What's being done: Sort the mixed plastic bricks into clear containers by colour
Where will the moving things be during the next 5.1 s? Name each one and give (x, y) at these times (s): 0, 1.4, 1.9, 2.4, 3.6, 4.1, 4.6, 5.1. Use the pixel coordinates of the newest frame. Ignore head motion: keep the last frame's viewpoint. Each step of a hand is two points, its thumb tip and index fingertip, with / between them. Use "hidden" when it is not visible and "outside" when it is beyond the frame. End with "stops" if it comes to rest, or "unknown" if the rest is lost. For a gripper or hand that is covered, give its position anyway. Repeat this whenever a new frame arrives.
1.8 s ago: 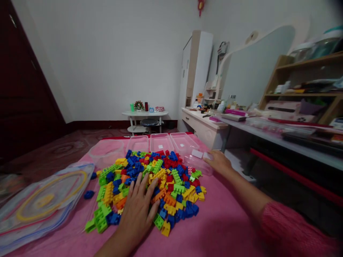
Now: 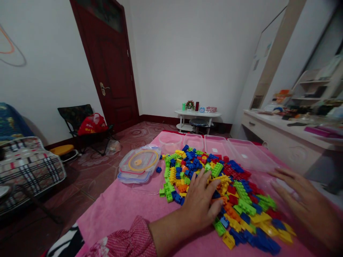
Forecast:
round clear lid with yellow rim: (143, 160) (146, 158) (145, 157) (143, 158) (141, 184) (140, 187) (139, 189) (138, 192)
stack of clear rectangular lids: (138, 167) (139, 164) (137, 163) (137, 162) (132, 187) (132, 188) (131, 190) (131, 192)
left hand: (221, 203)/(221, 181) (137, 181)/(154, 165) (138, 178)/(150, 159) (136, 177)/(148, 158) (130, 211)/(145, 195) unknown

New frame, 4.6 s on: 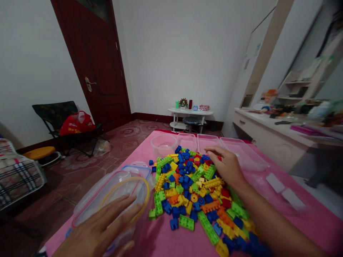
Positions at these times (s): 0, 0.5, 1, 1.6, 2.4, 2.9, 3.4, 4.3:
green brick: hidden hidden hidden hidden hidden hidden (230, 153) (211, 152)
right hand: (209, 152)/(204, 150) (216, 168)/(212, 163) (205, 175)/(202, 169) (214, 179)/(204, 172) (214, 180)/(204, 177) (216, 179)/(209, 174) (231, 155)/(234, 154) (223, 158)/(221, 155)

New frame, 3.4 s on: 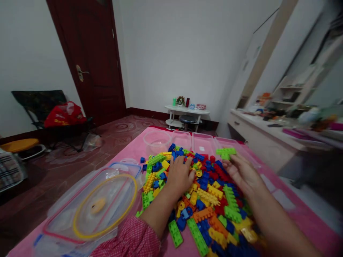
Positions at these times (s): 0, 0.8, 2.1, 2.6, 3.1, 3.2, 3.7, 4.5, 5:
green brick: (226, 152) (205, 151) stops
red brick: hidden hidden (238, 173) (235, 176) (227, 163) (227, 165) (209, 171) hidden hidden
right hand: (227, 154)/(230, 153) (218, 157)/(217, 154) (242, 180)/(235, 176) (239, 185)/(232, 177) (220, 164)/(217, 161) (216, 163)/(217, 166) (209, 176)/(204, 164) (224, 192)/(219, 182) (217, 193)/(214, 180)

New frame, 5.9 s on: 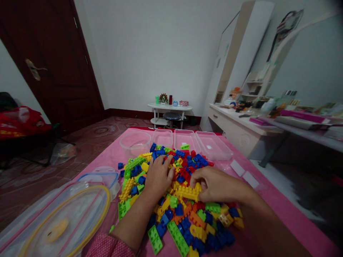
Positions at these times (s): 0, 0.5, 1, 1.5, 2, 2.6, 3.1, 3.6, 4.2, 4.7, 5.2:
bunch of yellow bricks: (188, 191) (201, 164) (209, 147) stops
bunch of orange bricks: (183, 213) (183, 213) (183, 213) (183, 213) (183, 213) (182, 215) (178, 204) (179, 199) (225, 153) (231, 170) (234, 175)

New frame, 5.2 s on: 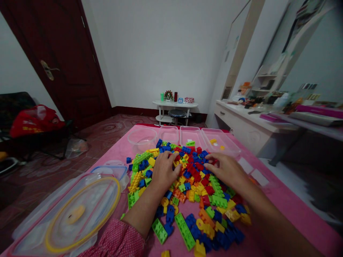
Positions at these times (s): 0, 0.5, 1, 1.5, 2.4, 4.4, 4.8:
left hand: (180, 164)/(179, 154) (181, 161)/(176, 168) (191, 166)/(188, 164) (159, 144)/(164, 142) unknown
right hand: (207, 164)/(206, 160) (193, 156)/(186, 147) (190, 162)/(182, 157) (191, 164)/(187, 165) (188, 167)/(183, 161) stops

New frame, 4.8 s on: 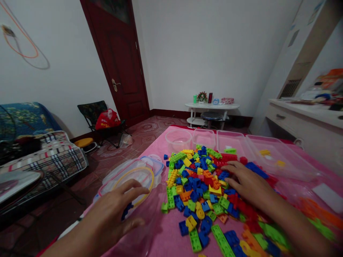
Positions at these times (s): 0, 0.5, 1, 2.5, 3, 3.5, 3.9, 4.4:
round clear lid with yellow rim: (135, 184) (135, 184) (135, 184) (130, 183) (120, 168) (123, 177) stops
bunch of blue bricks: (126, 210) (153, 168) (170, 142) (178, 140) stops
left hand: (140, 216)/(150, 195) (198, 190)/(198, 177) (177, 136)/(176, 137) (133, 201)/(142, 192) (109, 179)/(117, 168) (119, 198)/(125, 194) (196, 184)/(200, 177) (185, 155)/(182, 148)

